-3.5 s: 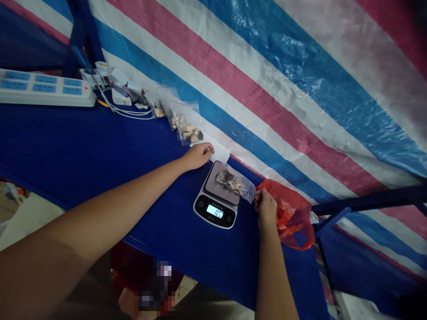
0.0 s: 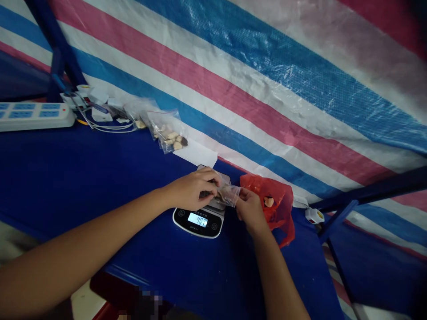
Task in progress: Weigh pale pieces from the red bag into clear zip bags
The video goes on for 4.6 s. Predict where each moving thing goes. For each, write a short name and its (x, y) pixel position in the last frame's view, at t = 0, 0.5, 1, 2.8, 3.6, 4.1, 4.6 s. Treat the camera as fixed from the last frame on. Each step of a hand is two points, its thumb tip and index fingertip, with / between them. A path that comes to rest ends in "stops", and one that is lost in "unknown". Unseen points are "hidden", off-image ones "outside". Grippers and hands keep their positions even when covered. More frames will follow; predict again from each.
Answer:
clear zip bag: (225, 193) (220, 190) (219, 188) (219, 188) (219, 188) (211, 184) (219, 168)
left hand: (212, 195)/(217, 200) (208, 173)/(213, 173) (204, 167)/(209, 168) (187, 149)/(171, 158) (200, 161)/(194, 130) (242, 204)/(251, 195) (229, 156)/(238, 150)
right hand: (226, 192)/(228, 195) (281, 195)/(282, 208) (265, 205)/(270, 198) (245, 190)/(259, 204) (241, 193)/(253, 203) (241, 195)/(246, 201) (240, 192)/(252, 203)

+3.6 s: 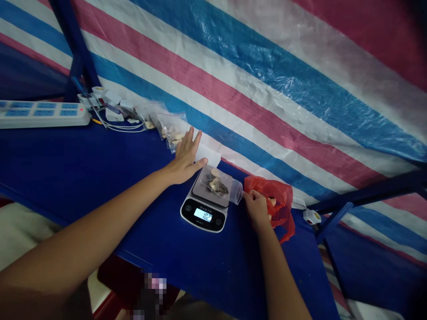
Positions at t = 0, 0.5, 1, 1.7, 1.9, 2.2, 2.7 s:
clear zip bag: (222, 187) (215, 183) (224, 167) (211, 181) stops
left hand: (207, 161)/(202, 132) (244, 202)/(252, 193) (235, 156)/(242, 151) (192, 174)/(188, 164) (179, 160)/(170, 157) (174, 156)/(147, 167) (192, 161)/(189, 155)
right hand: (242, 191)/(254, 201) (242, 194)/(247, 199) (241, 191)/(253, 201) (242, 192)/(252, 202) (244, 189)/(251, 199) (243, 189)/(247, 195) (242, 189)/(247, 196)

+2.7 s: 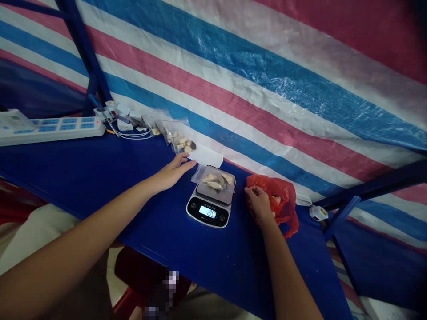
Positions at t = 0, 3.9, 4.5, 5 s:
clear zip bag: (213, 180) (213, 180) (213, 180) (190, 146)
left hand: (195, 162)/(192, 157) (193, 202)/(212, 190) (177, 168)/(160, 176) (186, 134)/(181, 126)
right hand: (244, 186)/(249, 193) (205, 219)/(183, 210) (252, 201)/(257, 223) (245, 186)/(248, 198)

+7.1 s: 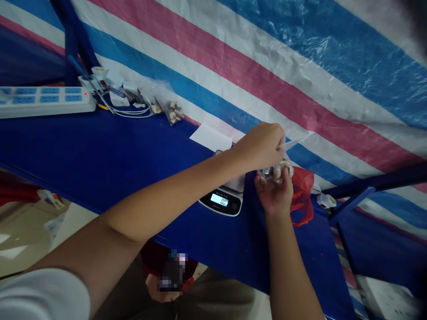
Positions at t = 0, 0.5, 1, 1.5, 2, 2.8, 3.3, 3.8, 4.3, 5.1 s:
red plastic bag: (300, 191) (300, 191) (285, 183) (288, 205) (263, 208) (272, 216) (273, 216) (272, 213) (263, 212) (272, 211)
clear zip bag: (278, 165) (326, 168) (362, 188) (384, 198) (308, 223) (282, 192) (291, 186) (305, 177) (345, 193) (146, 149)
clear zip bag: (271, 171) (319, 172) (355, 192) (376, 204) (314, 229) (283, 196) (293, 190) (307, 182) (341, 202) (137, 166)
left hand: (278, 147)/(276, 155) (301, 132)/(307, 126) (281, 209)/(286, 211) (297, 177)/(301, 165) (289, 173)/(297, 158) (273, 185)/(287, 175) (283, 173)/(293, 164) (285, 167)/(291, 158) (292, 126)/(291, 155) (125, 153)/(126, 139)
right hand: (287, 168)/(278, 164) (343, 183)/(327, 170) (369, 208)/(370, 188) (398, 223)/(375, 194) (295, 231)/(338, 230) (279, 196)/(282, 178) (302, 183)/(303, 185) (320, 168)/(331, 174) (386, 195)/(376, 193) (182, 143)/(181, 148)

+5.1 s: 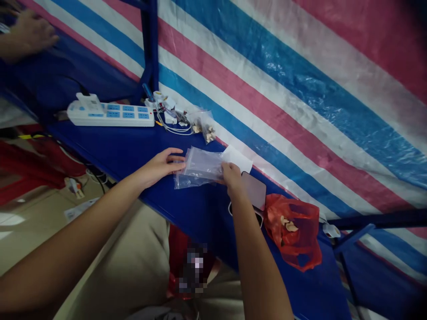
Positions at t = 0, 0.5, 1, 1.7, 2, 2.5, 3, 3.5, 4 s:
clear zip bag: (205, 165) (224, 161) (240, 164) (214, 168) (204, 172) (192, 178) (198, 181) stops
clear zip bag: (193, 176) (180, 180) (184, 179) (197, 179) (197, 179) (186, 171) (187, 171) (183, 164) (194, 174)
left hand: (187, 165)/(183, 153) (200, 187)/(202, 170) (207, 188)/(206, 170) (205, 166)/(193, 141) (189, 170)/(194, 162) (185, 181)/(188, 169) (171, 165)/(165, 151) (167, 156)/(164, 146) (208, 124)/(206, 113)
right hand: (222, 162)/(222, 165) (240, 158)/(239, 162) (255, 164)/(253, 168) (234, 163)/(229, 169) (233, 164)/(230, 163) (195, 183)/(208, 171) (208, 197)/(212, 184) (194, 205)/(199, 189) (194, 205)/(201, 190)

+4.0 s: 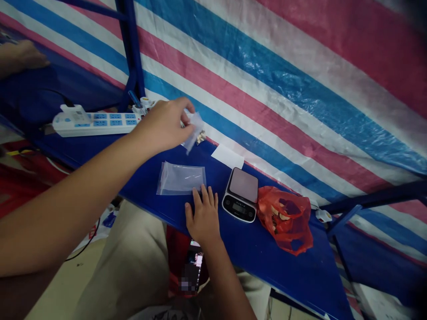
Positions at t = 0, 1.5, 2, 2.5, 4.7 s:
left hand: (191, 125)/(189, 114) (175, 173)/(171, 162) (176, 173)/(171, 162) (175, 174)/(172, 163) (179, 174)/(175, 162)
right hand: (188, 204)/(193, 189) (192, 272)/(195, 254) (202, 274)/(201, 259) (203, 273)/(203, 256) (243, 246)/(243, 259)

